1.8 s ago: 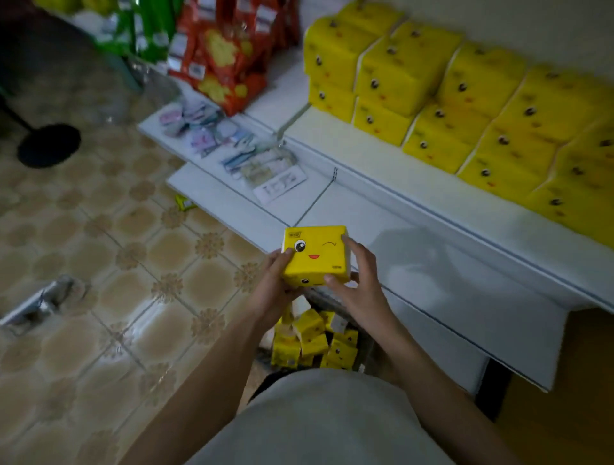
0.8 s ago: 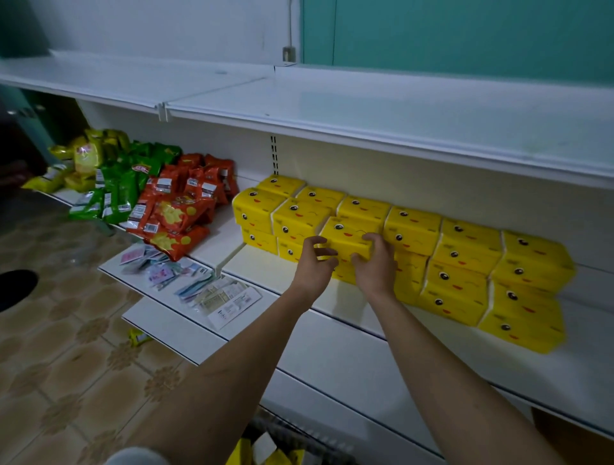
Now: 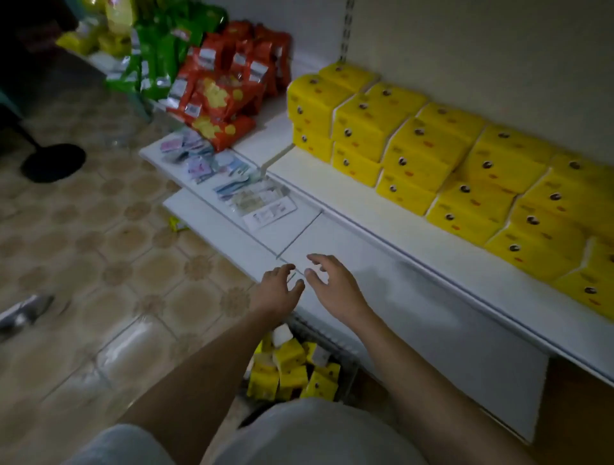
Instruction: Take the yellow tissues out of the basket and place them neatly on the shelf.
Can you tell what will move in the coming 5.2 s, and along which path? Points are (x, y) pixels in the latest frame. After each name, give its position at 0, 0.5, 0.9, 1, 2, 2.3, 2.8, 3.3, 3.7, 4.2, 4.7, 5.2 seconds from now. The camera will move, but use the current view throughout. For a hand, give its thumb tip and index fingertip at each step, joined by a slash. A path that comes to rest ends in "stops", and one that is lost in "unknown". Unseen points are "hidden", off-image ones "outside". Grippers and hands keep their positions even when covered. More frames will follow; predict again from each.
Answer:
yellow tissue pack with a winking face: (289, 354) (289, 354) (289, 354) (282, 355) (274, 332) (273, 330) (288, 266) (381, 231) (485, 203) (483, 181) (486, 185) (486, 185)
left hand: (299, 280)/(294, 268) (268, 369)/(257, 369) (278, 374)/(270, 375) (275, 367)/(266, 371) (289, 339)/(262, 341) (267, 318)/(266, 327) (287, 274)/(294, 272) (356, 237)/(359, 206) (449, 214)/(455, 164) (446, 182)/(465, 159) (339, 255)/(346, 245) (274, 375)/(266, 379)
right hand: (309, 268)/(307, 256) (292, 370)/(298, 361) (290, 367)/(297, 362) (289, 361)/(296, 356) (289, 329)/(269, 319) (293, 306)/(288, 288) (299, 269)/(314, 252) (413, 229)/(440, 208) (479, 212)/(518, 188) (483, 199)/(502, 179) (377, 246)/(374, 233) (299, 361)/(304, 362)

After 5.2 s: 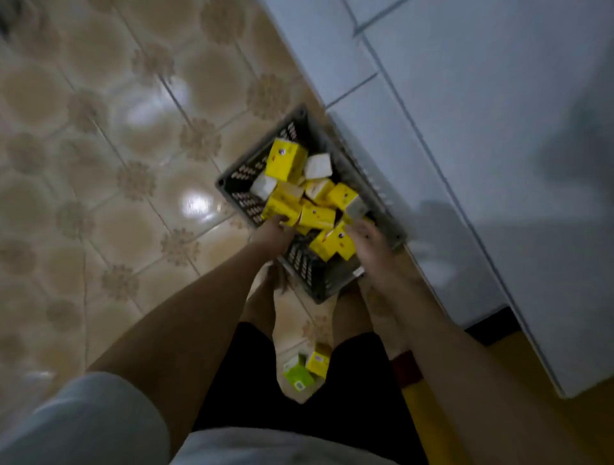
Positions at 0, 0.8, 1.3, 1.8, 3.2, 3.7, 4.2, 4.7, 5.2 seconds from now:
yellow tissue pack with a winking face: (317, 217) (319, 227) (299, 231) (293, 234) hidden hidden hidden hidden hidden
left hand: (301, 229)/(288, 224) (305, 221)/(302, 222) (278, 212)/(272, 225) (261, 270)/(253, 200) unknown
right hand: (342, 227)/(346, 226) (330, 226)/(333, 228) (328, 226)/(328, 229) (306, 241)/(337, 239) unknown

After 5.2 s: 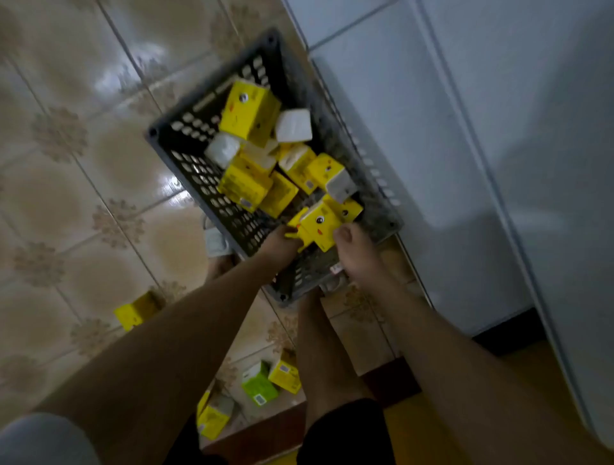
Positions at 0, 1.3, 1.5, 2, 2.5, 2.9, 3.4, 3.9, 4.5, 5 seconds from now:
yellow tissue pack with a winking face: (322, 223) (271, 249) (236, 239) hidden hidden hidden hidden hidden hidden hidden
left hand: (301, 242)/(297, 236) (242, 227)/(255, 236) (154, 222)/(204, 218) unknown
right hand: (336, 231)/(338, 233) (263, 210)/(270, 204) (223, 215)/(244, 179) unknown

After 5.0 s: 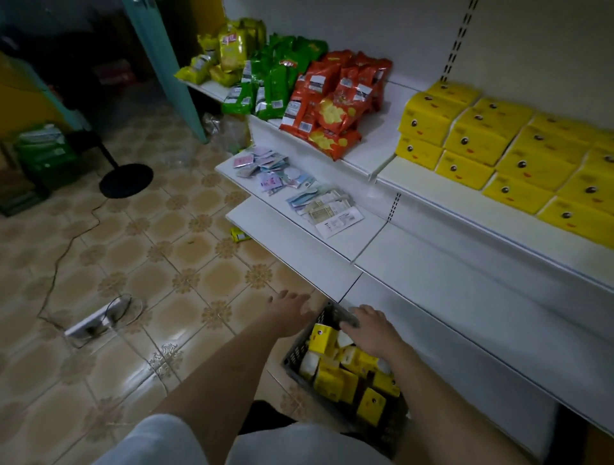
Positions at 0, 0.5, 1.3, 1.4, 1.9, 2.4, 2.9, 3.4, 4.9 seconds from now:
yellow tissue pack with a winking face: (322, 339) (322, 339) (322, 339) (327, 344) (325, 345) (388, 304) (436, 196) (409, 155) hidden
yellow tissue pack with a winking face: hidden hidden (346, 345) (346, 345) hidden hidden hidden hidden (331, 350)
left hand: (315, 308)/(308, 291) (329, 288)/(333, 282) (324, 337)/(335, 330) (325, 338)/(340, 331) (334, 342)/(336, 331) (387, 292)/(390, 285) (418, 194)/(422, 179) (403, 148)/(408, 143) unknown
right hand: (341, 320)/(349, 306) (330, 304)/(343, 307) (324, 360)/(319, 359) (323, 359)/(318, 362) (324, 351)/(330, 358) (386, 313)/(408, 319) (427, 211)/(457, 195) (414, 165)/(429, 159) (330, 351)/(333, 356)

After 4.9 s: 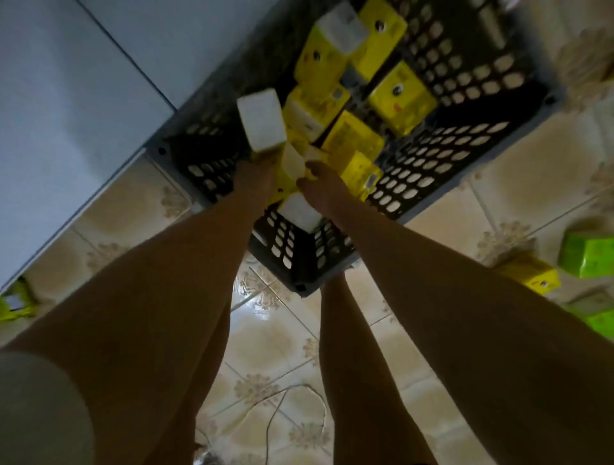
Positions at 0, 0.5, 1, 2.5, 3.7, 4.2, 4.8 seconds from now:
yellow tissue pack with a winking face: (291, 168) (287, 188) (299, 228) hidden hidden hidden hidden
yellow tissue pack with a winking face: (262, 121) (262, 121) (262, 121) (262, 121) (262, 121) (262, 121) (268, 135)
right hand: (298, 179)/(306, 167) (304, 172)/(301, 158) (383, 200)/(377, 138) unknown

